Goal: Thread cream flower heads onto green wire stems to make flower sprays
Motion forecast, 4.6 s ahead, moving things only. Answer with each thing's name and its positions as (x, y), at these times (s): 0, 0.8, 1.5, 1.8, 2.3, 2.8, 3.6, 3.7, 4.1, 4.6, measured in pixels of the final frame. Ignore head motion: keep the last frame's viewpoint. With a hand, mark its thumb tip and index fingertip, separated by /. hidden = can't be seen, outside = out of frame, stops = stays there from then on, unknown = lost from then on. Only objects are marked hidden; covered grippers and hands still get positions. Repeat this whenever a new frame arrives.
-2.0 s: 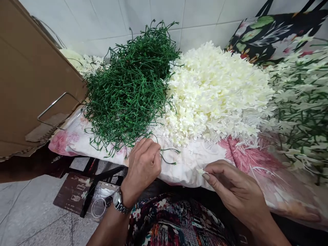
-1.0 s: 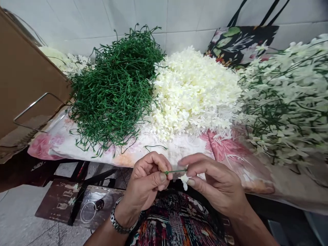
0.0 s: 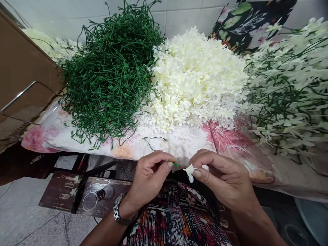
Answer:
cream flower head: (190, 172) (185, 167) (181, 163) (181, 163) (179, 162) (177, 160) (178, 159) (178, 159) (178, 159) (177, 164)
left hand: (172, 162)/(179, 165) (179, 164)/(183, 168) (176, 160)/(182, 168) (176, 160)/(182, 168) (175, 160)/(179, 171) (172, 160)/(174, 168) (173, 159)/(178, 170) (173, 159)/(177, 170) (174, 158)/(178, 165) (171, 163)/(177, 165)
right hand: (194, 168)/(195, 171) (189, 166)/(187, 170) (182, 161)/(183, 164) (181, 159)/(183, 164) (180, 158)/(183, 164) (182, 164)/(181, 153) (184, 159)/(180, 162) (184, 159)/(179, 161) (187, 161)/(180, 159) (183, 164)/(179, 165)

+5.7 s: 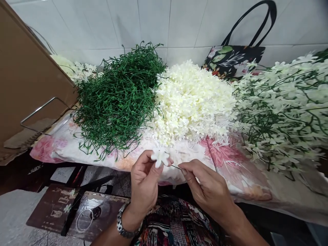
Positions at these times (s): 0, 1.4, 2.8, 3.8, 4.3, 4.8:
green wire stem: (175, 167) hidden (166, 150) (164, 154) (172, 156) (172, 157)
cream flower head: (160, 157) (159, 135) (158, 152) (151, 160) (160, 168) (165, 166)
cream flower head: hidden (194, 149) (177, 155) (174, 156) (174, 154) (174, 153)
left hand: (166, 161)/(164, 162) (160, 136)/(162, 140) (178, 152)/(173, 155) (166, 153)/(173, 157) (165, 161)/(170, 167) (166, 163)/(167, 168)
right hand: (185, 171)/(177, 170) (196, 152)/(194, 153) (180, 156)/(179, 157) (177, 155)/(176, 157) (178, 153)/(176, 157) (179, 155)/(177, 158)

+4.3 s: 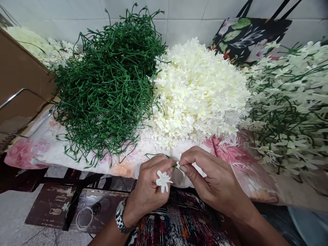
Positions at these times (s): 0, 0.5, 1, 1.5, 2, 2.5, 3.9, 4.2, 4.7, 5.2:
green wire stem: (176, 165) (176, 165) (175, 166) (175, 165) (173, 166) stops
cream flower head: (163, 180) (168, 177) (170, 177) (171, 176) (165, 175) (164, 178) (163, 177) (165, 185) (168, 186) (169, 176)
cream flower head: (180, 166) (179, 162) (176, 162) (175, 161) (176, 165) (177, 167) (174, 167) (174, 167) (176, 167) (174, 163)
left hand: (168, 171)/(174, 180) (168, 171)/(171, 180) (169, 171)/(168, 180) (167, 175)/(169, 179) (168, 170)/(163, 178) (169, 171)/(163, 182) (166, 172)/(165, 182) (164, 175)/(173, 169) (166, 175)/(174, 171) (166, 170)/(170, 179)
right hand: (184, 165)/(183, 171) (184, 165)/(182, 168) (181, 164)/(179, 167) (181, 163)/(177, 165) (181, 169)/(177, 164) (184, 170)/(178, 171) (181, 168)/(178, 164) (183, 174)/(182, 168) (182, 168)/(179, 171) (178, 164)/(176, 168)

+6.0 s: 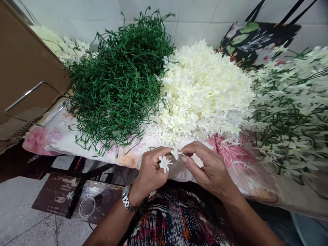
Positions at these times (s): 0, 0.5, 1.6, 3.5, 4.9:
cream flower head: (165, 163) (156, 158) (162, 154) hidden hidden
green wire stem: (154, 148) hidden hidden (161, 148) (147, 151)
left hand: (169, 159)/(173, 160) (177, 158)/(174, 161) (171, 155)/(172, 159) (150, 147)/(157, 151) (153, 147)/(151, 151)
right hand: (184, 156)/(182, 155) (187, 160)/(179, 155) (179, 154)/(175, 157) (223, 143)/(219, 140) (170, 143)/(171, 151)

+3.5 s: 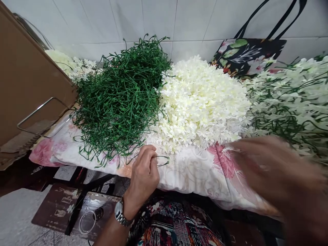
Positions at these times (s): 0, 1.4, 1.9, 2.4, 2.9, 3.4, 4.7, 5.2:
green wire stem: (161, 159) (148, 162) (148, 164) (157, 183) (161, 172) (170, 181) (172, 171) (177, 173)
cream flower head: hidden (158, 158) (158, 158) (165, 167) (168, 164) (175, 167) (184, 170) (190, 174)
left hand: (151, 157)/(158, 162) (153, 157)/(152, 162) (153, 159)/(154, 160) (154, 171)/(164, 168) (163, 162)/(165, 164) (168, 171)/(176, 174) (180, 170)/(179, 170) (175, 171)/(179, 176)
right hand: (223, 153)/(219, 150) (170, 153)/(173, 161) (177, 161)/(177, 168) (177, 165)/(176, 170) (178, 167)/(177, 174) (181, 167)/(180, 173) (189, 171)/(184, 174) (196, 174)/(192, 178)

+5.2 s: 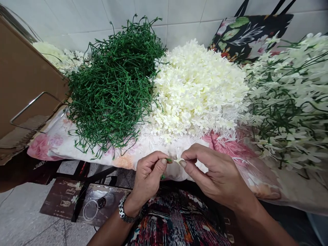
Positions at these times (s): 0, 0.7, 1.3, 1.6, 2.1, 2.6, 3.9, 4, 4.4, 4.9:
green wire stem: (169, 161) (170, 160) (170, 158) (172, 160) (172, 161) (171, 161) (171, 161) (171, 161) (170, 161) (165, 167)
cream flower head: (179, 161) (173, 157) (174, 156) (175, 157) (174, 157) (174, 158) (173, 160) stops
left hand: (166, 159)/(171, 164) (168, 158)/(173, 166) (169, 158)/(171, 168) (169, 159)/(170, 170) (169, 159)/(166, 172) (170, 159)/(172, 171) (170, 159)/(172, 171) (170, 158)/(171, 170) (168, 158)/(171, 169) (167, 158)/(169, 164)
right hand: (186, 160)/(182, 164) (180, 157)/(176, 162) (180, 158)/(177, 159) (181, 158)/(177, 161) (180, 158)/(176, 162) (179, 161)/(174, 162) (178, 159)/(175, 162) (177, 158)/(174, 161) (175, 158)/(172, 160) (183, 161)/(180, 157)

